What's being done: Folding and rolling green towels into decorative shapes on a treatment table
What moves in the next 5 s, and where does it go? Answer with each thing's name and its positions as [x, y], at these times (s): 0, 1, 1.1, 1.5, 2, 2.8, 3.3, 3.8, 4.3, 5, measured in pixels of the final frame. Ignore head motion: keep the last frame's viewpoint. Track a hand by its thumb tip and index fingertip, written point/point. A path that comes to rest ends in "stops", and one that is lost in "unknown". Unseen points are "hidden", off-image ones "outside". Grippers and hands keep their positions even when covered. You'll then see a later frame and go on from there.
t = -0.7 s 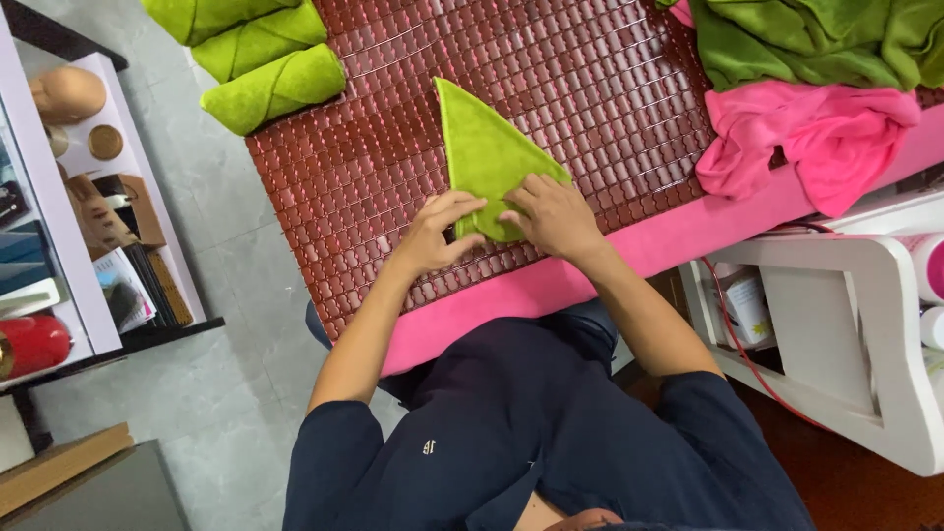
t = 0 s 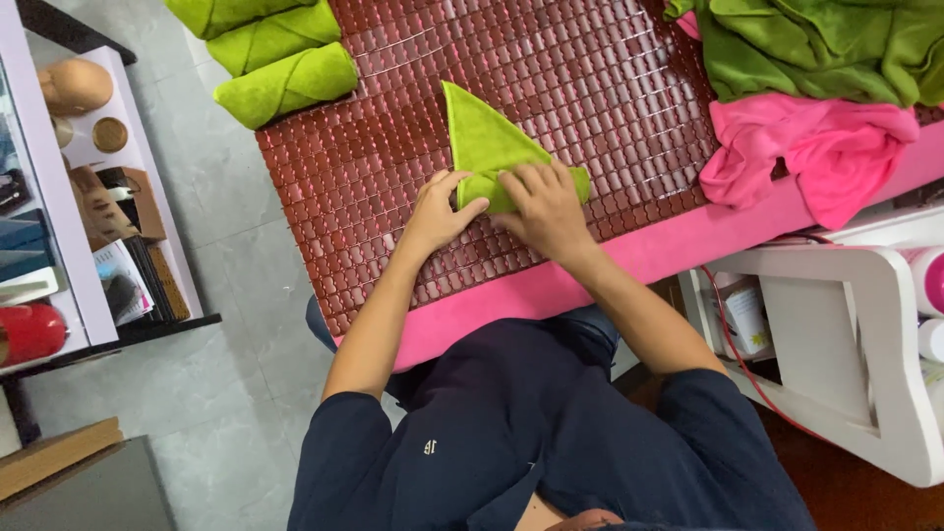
green towel: [504, 165] [499, 170] [500, 171] [501, 173] [448, 244] [422, 228] [418, 237] [419, 230] [425, 232] [415, 233]
left hand: [490, 206]/[476, 176] [484, 194]/[474, 160] [483, 184]/[472, 160] [484, 192]/[459, 192] [463, 251]/[481, 168] [462, 208]/[471, 187] [467, 208]/[472, 202] [466, 211]/[465, 212] [469, 209]/[467, 209] [452, 231]/[460, 185]
right hand: [498, 209]/[502, 174] [491, 198]/[495, 168] [487, 203]/[492, 167] [498, 197]/[493, 157] [495, 216]/[486, 163] [482, 239]/[469, 205] [470, 224]/[463, 220] [474, 210]/[471, 204] [476, 203]/[482, 198] [458, 210]/[458, 210]

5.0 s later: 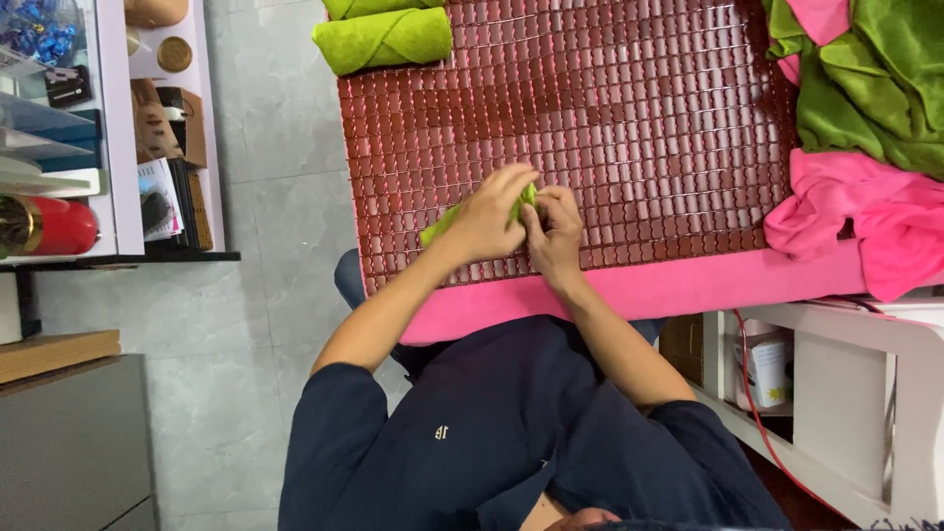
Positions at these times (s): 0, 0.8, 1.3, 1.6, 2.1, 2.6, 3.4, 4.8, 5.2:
green towel: [479, 215] [479, 208] [488, 193] [524, 195] [528, 203] [546, 202] [537, 203] [531, 198] [528, 195]
left hand: [514, 221]/[536, 178] [528, 216]/[516, 171] [534, 197]/[512, 151] [510, 210]/[484, 163] [521, 233]/[527, 186] [525, 243]/[524, 179] [505, 242]/[501, 189] [511, 231]/[514, 181] [516, 229]/[512, 180]
right hand: [526, 202]/[527, 202] [518, 193]/[527, 200] [513, 201]/[527, 169] [545, 232]/[550, 178] [533, 201]/[542, 179] [567, 226]/[560, 180] [559, 229]/[556, 177] [578, 177]/[585, 193] [581, 166]/[583, 183]

